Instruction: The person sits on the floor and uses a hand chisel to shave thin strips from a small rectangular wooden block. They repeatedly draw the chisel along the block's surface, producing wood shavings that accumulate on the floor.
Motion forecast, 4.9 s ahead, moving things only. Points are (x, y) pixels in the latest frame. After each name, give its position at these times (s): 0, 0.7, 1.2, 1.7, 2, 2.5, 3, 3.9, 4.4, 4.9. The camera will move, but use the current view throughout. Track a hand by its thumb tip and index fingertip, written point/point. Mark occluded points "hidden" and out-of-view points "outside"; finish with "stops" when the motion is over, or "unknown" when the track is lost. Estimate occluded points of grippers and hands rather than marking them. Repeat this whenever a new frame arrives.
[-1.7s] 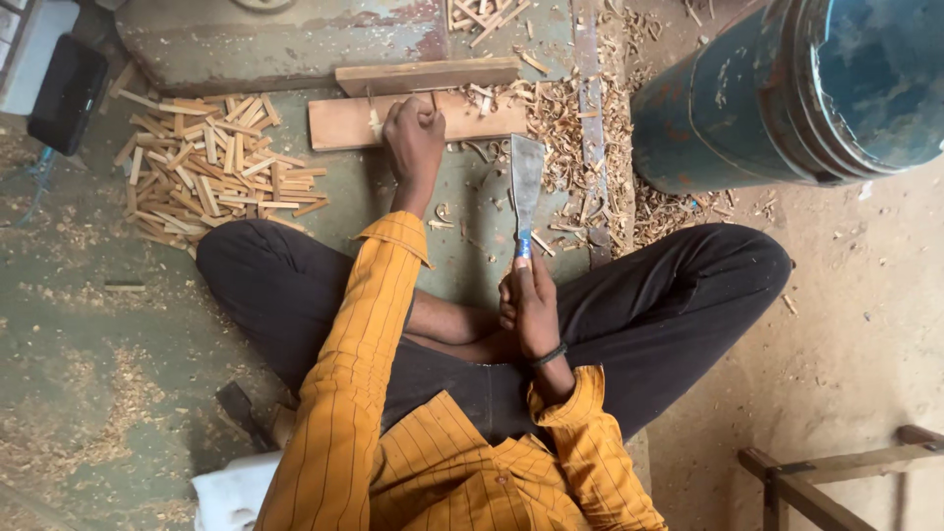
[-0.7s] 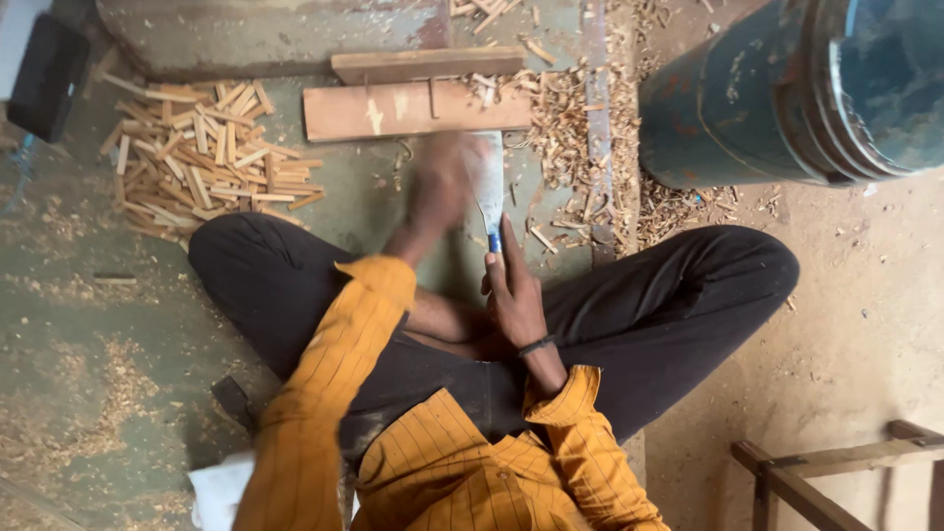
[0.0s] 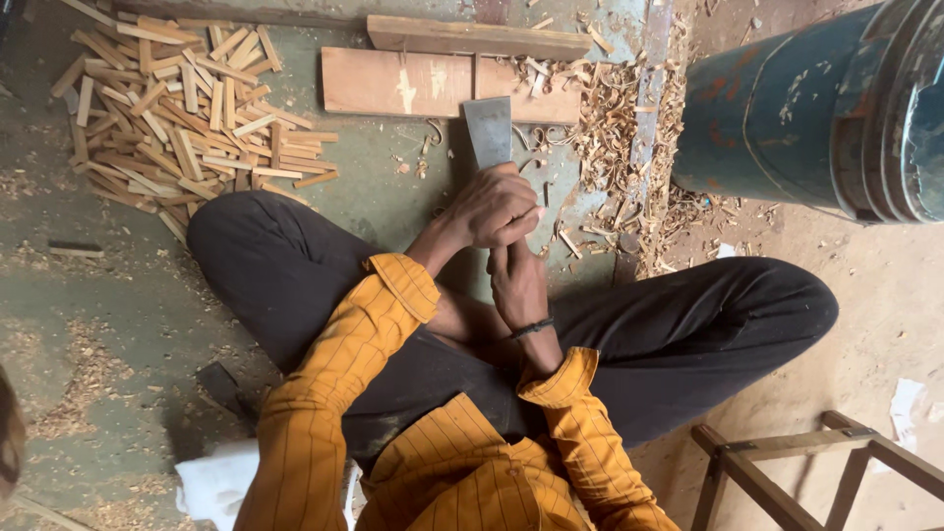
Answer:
wide-blade chisel with blue collar: (497, 177) (488, 137) (576, 241) (561, 231) (540, 227) (474, 179) (471, 158) (529, 237) (524, 223) (515, 215)
small thin wooden strip: (474, 78) (474, 78) (474, 78) (449, 81) (464, 57) (467, 73) (467, 73) (467, 73) (472, 73) outside
left hand: (536, 214)/(508, 221) (527, 168)/(501, 170) (428, 78)/(442, 62) (445, 85)/(445, 75) (468, 56)/(459, 51) (527, 209)/(493, 219) (521, 191)/(486, 202) (458, 89)/(456, 75) (466, 89)/(465, 78) outside
right hand: (497, 236)/(495, 244) (480, 191)/(487, 178) (573, 276)/(551, 250) (553, 270)/(536, 249) (530, 272)/(526, 250) (475, 239)/(476, 232) (469, 225)/(472, 218) (522, 279)/(516, 252) (515, 270)/(514, 238) (504, 263)/(504, 232)

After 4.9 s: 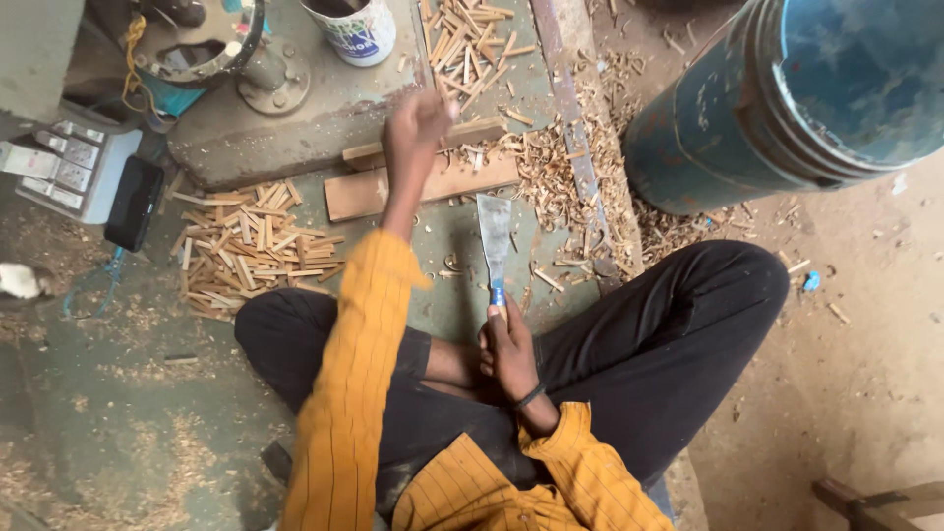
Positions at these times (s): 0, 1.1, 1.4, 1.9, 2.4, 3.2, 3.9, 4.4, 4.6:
wide-blade chisel with blue collar: (496, 270) (517, 255) (551, 250) (559, 253) (558, 256) (557, 258) (525, 260) (460, 252) (460, 252)
small thin wooden strip: hidden hidden hidden (283, 214) (466, 169) (486, 181) (425, 173) stops
left hand: (450, 114)/(444, 95) (255, 226)/(247, 222) (276, 235)/(257, 227) (284, 227)/(273, 226) (464, 176)/(462, 170) (489, 183)/(486, 178) (446, 193)/(448, 193) (508, 268)/(472, 290) (509, 271)/(476, 293)
right hand: (492, 311)/(493, 287) (524, 298)/(516, 297) (552, 289)/(544, 272) (560, 294)/(551, 275) (557, 296)/(551, 276) (554, 296)/(549, 281) (525, 303)/(536, 271) (472, 303)/(471, 313) (472, 305)/(472, 315)

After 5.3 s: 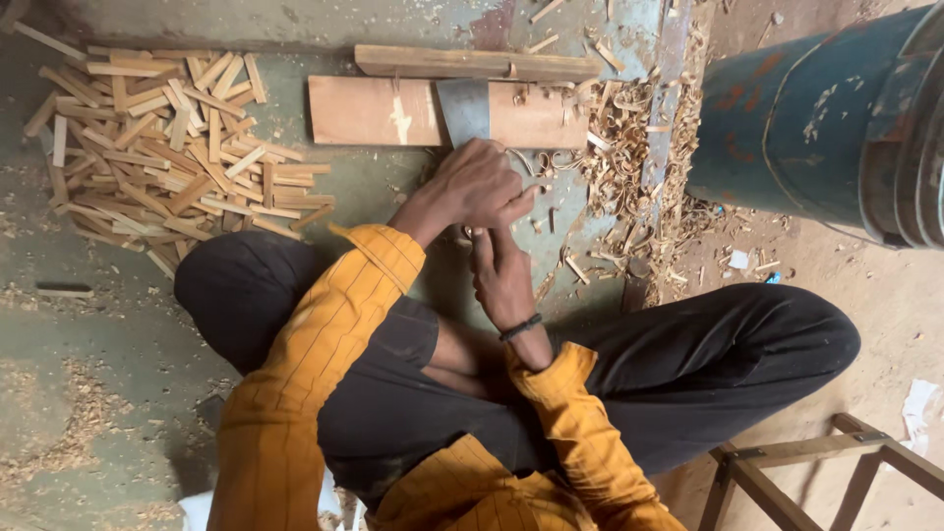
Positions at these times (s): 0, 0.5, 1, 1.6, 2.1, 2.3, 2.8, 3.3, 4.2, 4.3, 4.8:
wide-blade chisel with blue collar: (475, 159) (502, 208) (499, 202) (499, 180) (504, 163) (556, 244) (588, 249) (575, 250) stops
left hand: (527, 189)/(485, 202) (555, 248)/(508, 260) (544, 239)/(504, 251) (537, 220)/(502, 225) (560, 196)/(543, 191) (481, 156)/(480, 150) (464, 91)/(463, 76) (439, 99)/(463, 97) (463, 99)/(444, 96) (453, 127)/(437, 101) (473, 144)/(443, 106)
right hand: (480, 230)/(475, 225) (503, 282)/(494, 289) (498, 272)/(491, 275) (492, 249)/(495, 242) (502, 237)/(493, 226) (551, 299)/(566, 251) (582, 300)/(596, 252) (567, 297)/(581, 250) stops

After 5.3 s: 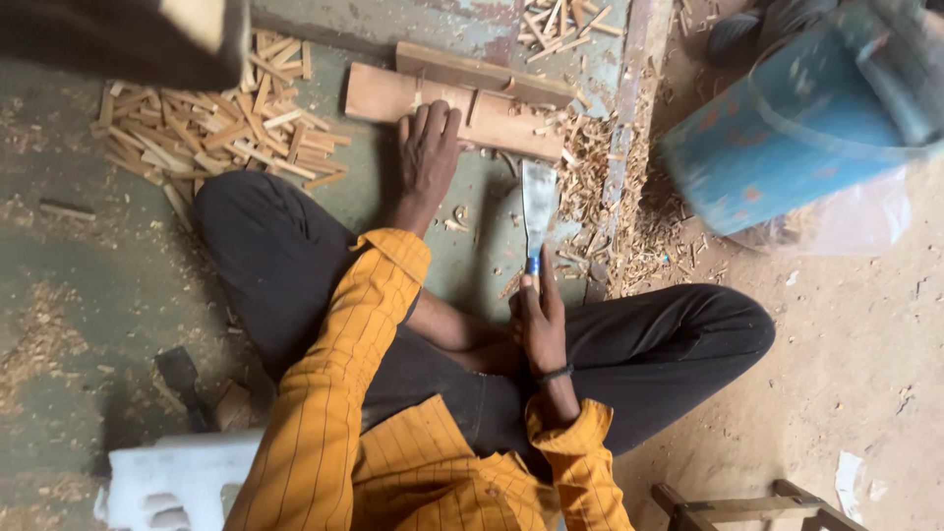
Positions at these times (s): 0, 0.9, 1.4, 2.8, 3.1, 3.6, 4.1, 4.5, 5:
wide-blade chisel with blue collar: (534, 243) (477, 201) (477, 206) (477, 201) (478, 189) (478, 157) (537, 249) (526, 248) (515, 247)
left hand: (468, 144)/(455, 115) (520, 230)/(482, 237) (515, 245)/(481, 253) (515, 243)/(484, 246) (512, 230)/(484, 235) (520, 170)/(515, 172) (454, 115)/(478, 110) (458, 120)/(465, 111) (470, 86)/(461, 89)
right hand: (525, 281)/(542, 246) (470, 255)/(464, 266) (469, 269)/(465, 274) (470, 264)/(464, 281) (466, 251)/(470, 250) (469, 217)/(465, 208) (530, 283)/(544, 251) (520, 284)/(535, 251) (506, 284)/(525, 252)

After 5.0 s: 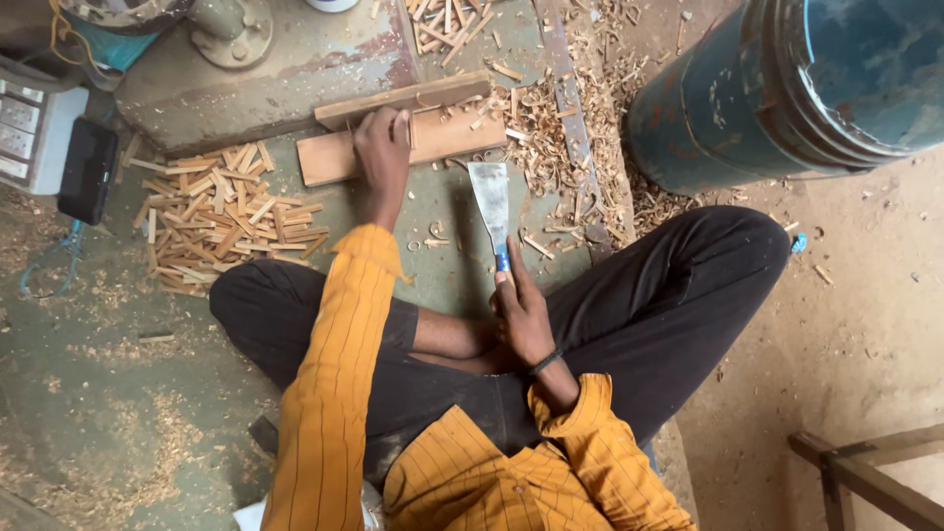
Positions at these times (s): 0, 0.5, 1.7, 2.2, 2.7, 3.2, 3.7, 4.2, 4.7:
wide-blade chisel with blue collar: (499, 239) (447, 212) (447, 177) (471, 206) (622, 273) (702, 299) (727, 328) (740, 324) (731, 332)
small thin wooden strip: (410, 130) (409, 131) (409, 131) (409, 131) (430, 135) (411, 15) hidden hidden hidden
left hand: (405, 110)/(398, 116) (485, 228)/(463, 245) (483, 187)/(462, 206) (379, 150)/(375, 135) (426, 153)/(421, 150) (420, 13)/(408, 11) (198, 213)/(176, 206) (179, 201)/(152, 201) (377, 144)/(371, 151)
right hand: (500, 278)/(513, 239) (457, 260)/(458, 251) (455, 228)/(462, 214) (480, 247)/(486, 211) (604, 327)/(622, 287) (675, 354)/(694, 310) (693, 365)/(702, 321) (706, 364)/(718, 320) (700, 369)/(711, 325)

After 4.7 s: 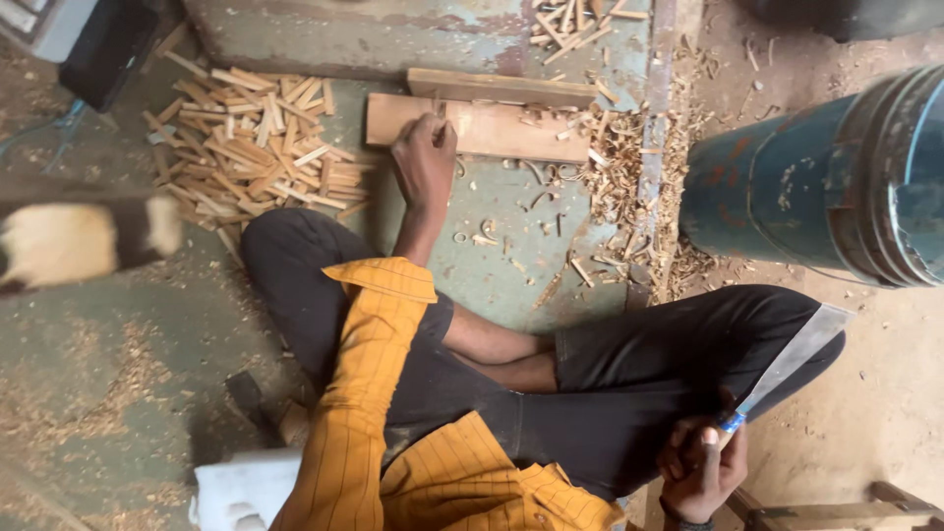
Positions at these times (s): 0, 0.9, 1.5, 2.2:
wide-blade chisel with blue collar: (746, 404) (747, 400) (751, 397) (645, 308)
small thin wooden strip: (441, 118) (533, 123) (551, 160) (495, 121)
left hand: (449, 122)/(441, 127) (519, 137)/(518, 133) (544, 175)/(548, 174) (534, 174)/(531, 156)
right hand: (711, 431)/(725, 391) (713, 427)/(725, 388) (714, 424)/(730, 385) (623, 361)/(644, 322)

